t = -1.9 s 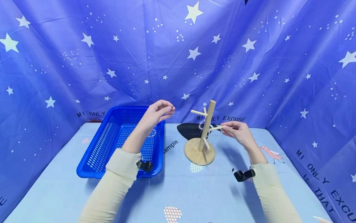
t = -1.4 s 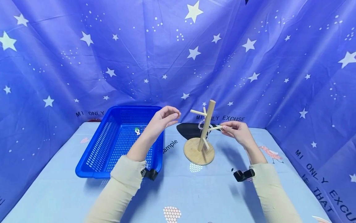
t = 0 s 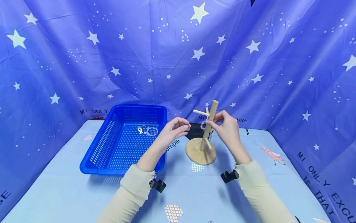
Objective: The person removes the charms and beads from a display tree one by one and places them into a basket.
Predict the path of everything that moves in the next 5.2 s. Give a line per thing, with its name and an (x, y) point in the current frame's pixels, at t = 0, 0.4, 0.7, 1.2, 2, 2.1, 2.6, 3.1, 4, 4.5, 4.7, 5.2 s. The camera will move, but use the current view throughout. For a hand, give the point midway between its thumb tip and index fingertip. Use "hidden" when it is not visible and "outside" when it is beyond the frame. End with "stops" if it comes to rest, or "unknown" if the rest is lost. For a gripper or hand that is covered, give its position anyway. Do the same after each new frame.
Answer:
pink-purple bead bracelet: (204, 125) (204, 125) (204, 125) (204, 125) (201, 130) (202, 130) (202, 130) (203, 129) (203, 130) (200, 129) (197, 129) (190, 127)
left hand: (191, 125) (192, 127) (194, 128) (198, 132) (203, 134) (203, 134) (203, 133) (205, 134) (205, 134) (199, 129) (196, 128) (191, 125)
right hand: (213, 120) (214, 120) (215, 121) (214, 121) (219, 123) (220, 124) (223, 130) (223, 136) stops

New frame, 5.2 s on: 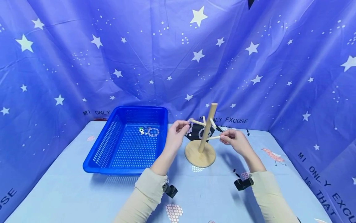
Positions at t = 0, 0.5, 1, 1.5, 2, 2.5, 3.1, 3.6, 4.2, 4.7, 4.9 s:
pink-purple bead bracelet: (190, 126) (186, 124) (181, 118) (171, 113) (161, 106) (146, 104) (140, 112) (139, 120) (136, 131) stops
left hand: (191, 125) (187, 122) (181, 115) (171, 108) (159, 101) (144, 99) (139, 107) (138, 115) (136, 127) stops

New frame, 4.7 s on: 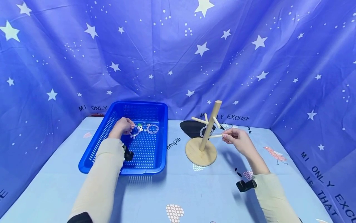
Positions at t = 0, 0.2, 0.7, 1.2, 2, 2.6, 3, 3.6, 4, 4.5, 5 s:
left hand: (134, 126) (133, 126) (131, 127) (127, 126) (132, 122) (132, 117) (134, 112) (141, 106) (145, 104) (154, 105) (161, 107)
right hand: (227, 135) (227, 135) (227, 135) (227, 135) (227, 135) (227, 135) (227, 135) (227, 135) (227, 133) (217, 124) (217, 120)

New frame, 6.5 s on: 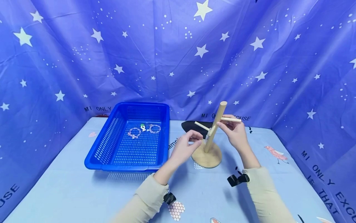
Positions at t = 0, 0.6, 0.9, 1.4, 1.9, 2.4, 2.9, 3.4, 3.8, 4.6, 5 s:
clear pale bead bracelet: (207, 136) (207, 136) (207, 136) (208, 136) (206, 136) (205, 136) (201, 132) (196, 128) (192, 124) (175, 110) (165, 110)
left hand: (205, 140) (206, 138) (207, 138) (210, 138) (208, 137) (205, 132) (201, 128) (196, 123) (192, 117) (174, 104) (164, 102)

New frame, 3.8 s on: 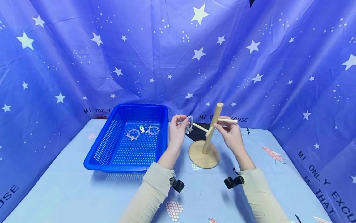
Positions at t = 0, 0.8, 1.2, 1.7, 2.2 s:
clear pale bead bracelet: (189, 125) (173, 111) (163, 111) (155, 118) (153, 136)
left hand: (189, 118) (172, 105) (162, 103) (157, 111) (158, 130)

